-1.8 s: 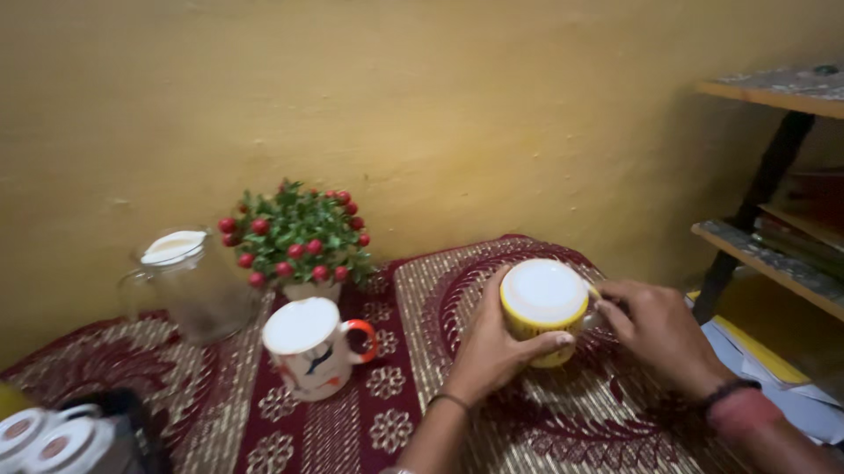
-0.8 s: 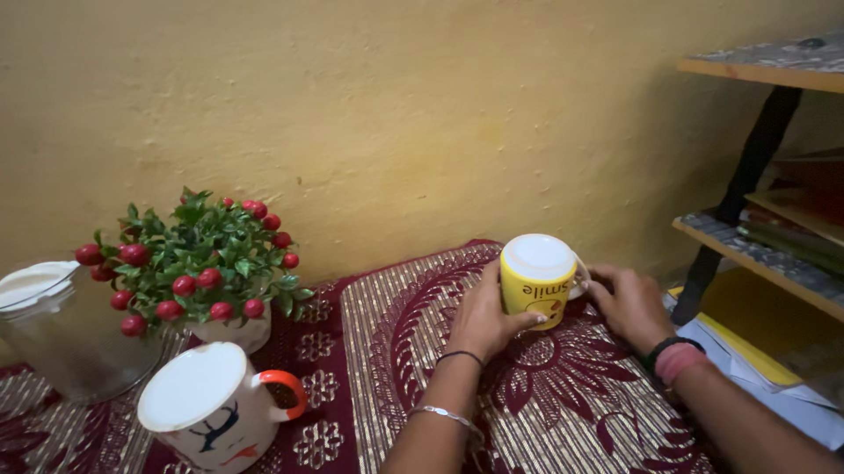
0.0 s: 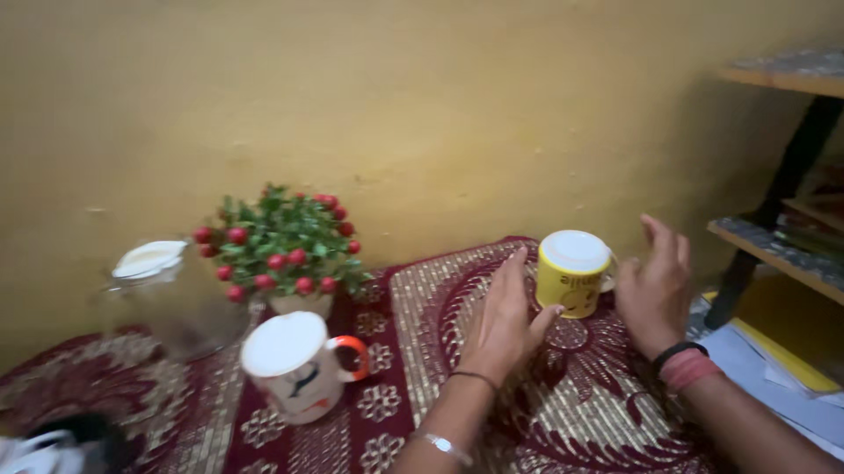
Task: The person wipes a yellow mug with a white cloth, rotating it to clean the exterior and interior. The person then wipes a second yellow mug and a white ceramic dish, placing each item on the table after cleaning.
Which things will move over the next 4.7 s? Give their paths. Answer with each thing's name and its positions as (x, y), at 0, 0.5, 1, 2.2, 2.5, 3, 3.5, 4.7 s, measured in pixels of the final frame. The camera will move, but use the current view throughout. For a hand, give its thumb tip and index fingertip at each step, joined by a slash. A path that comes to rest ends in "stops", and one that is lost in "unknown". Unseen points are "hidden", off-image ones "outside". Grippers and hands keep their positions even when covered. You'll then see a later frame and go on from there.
white patterned mug with orange handle: (294, 366) (294, 366) (278, 365) (298, 353) (305, 344) stops
left hand: (557, 310)/(517, 248) (304, 338)/(290, 316) (246, 385)/(269, 357) (271, 393)/(257, 367) (322, 442)/(299, 392) outside/(285, 445) outside outside
right hand: (632, 261)/(645, 221) (403, 325)/(411, 290) (330, 376)/(357, 345) (326, 394)/(351, 341) outside/(360, 452) (281, 460)/(283, 428) outside outside/(72, 468)

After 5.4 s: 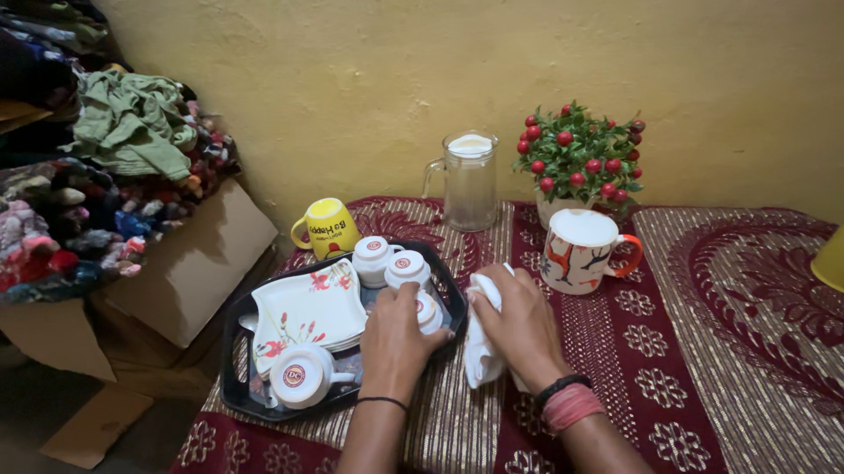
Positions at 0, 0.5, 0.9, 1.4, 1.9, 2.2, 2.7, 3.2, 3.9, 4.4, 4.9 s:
white cloth: (485, 327) (488, 314) (479, 316) (428, 261) (391, 274) (397, 274) (435, 265) (455, 259) (615, 269) (567, 326) (593, 324)
small white teacup: (422, 312) (418, 313) (417, 313) (408, 323) stops
white floral ceramic dish: (309, 309) (309, 309) (309, 309) (309, 309) (304, 309) (300, 311) (288, 277) (267, 254) (513, 313) (598, 340) (607, 365)
left hand: (448, 336)/(416, 290) (437, 337)/(400, 288) (437, 334)/(398, 292) (266, 314)/(233, 312) (260, 329)/(234, 328) (252, 329)/(227, 327) (241, 269)/(219, 275) (229, 257)/(203, 257) (460, 289)/(457, 285) (529, 316)/(537, 312) (537, 328)/(553, 329)
right hand: (474, 296)/(482, 278) (481, 349)/(467, 296) (489, 335)/(477, 301) (434, 305)/(412, 265) (385, 315)/(365, 291) (392, 316)/(372, 290) (429, 310)/(409, 267) (458, 299)/(438, 256) (652, 291)/(636, 229) (564, 387)/(547, 328) (607, 370)/(593, 317)

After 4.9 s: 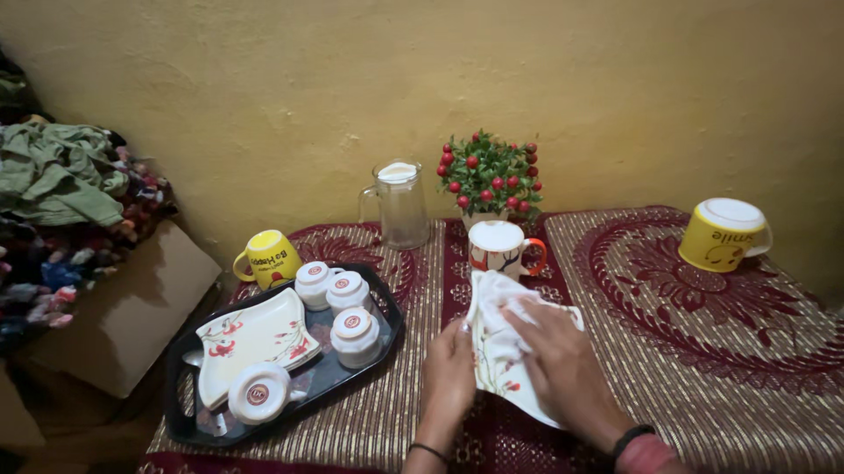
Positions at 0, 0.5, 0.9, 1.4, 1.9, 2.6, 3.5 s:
white cloth: (504, 315) (507, 330) (505, 334) (511, 327) (518, 317) (510, 324) (531, 347)
left hand: (463, 326)/(479, 325) (466, 330)/(475, 329) (469, 326)/(476, 325) (475, 330)/(486, 331) (479, 323)/(488, 320) (478, 323)/(486, 317) (459, 319)/(467, 312)
right hand: (520, 352)/(504, 309) (505, 367)/(498, 318) (502, 374)/(492, 328) (516, 355)/(513, 317) (511, 345)/(513, 315) (506, 354)/(505, 323) (542, 364)/(525, 339)

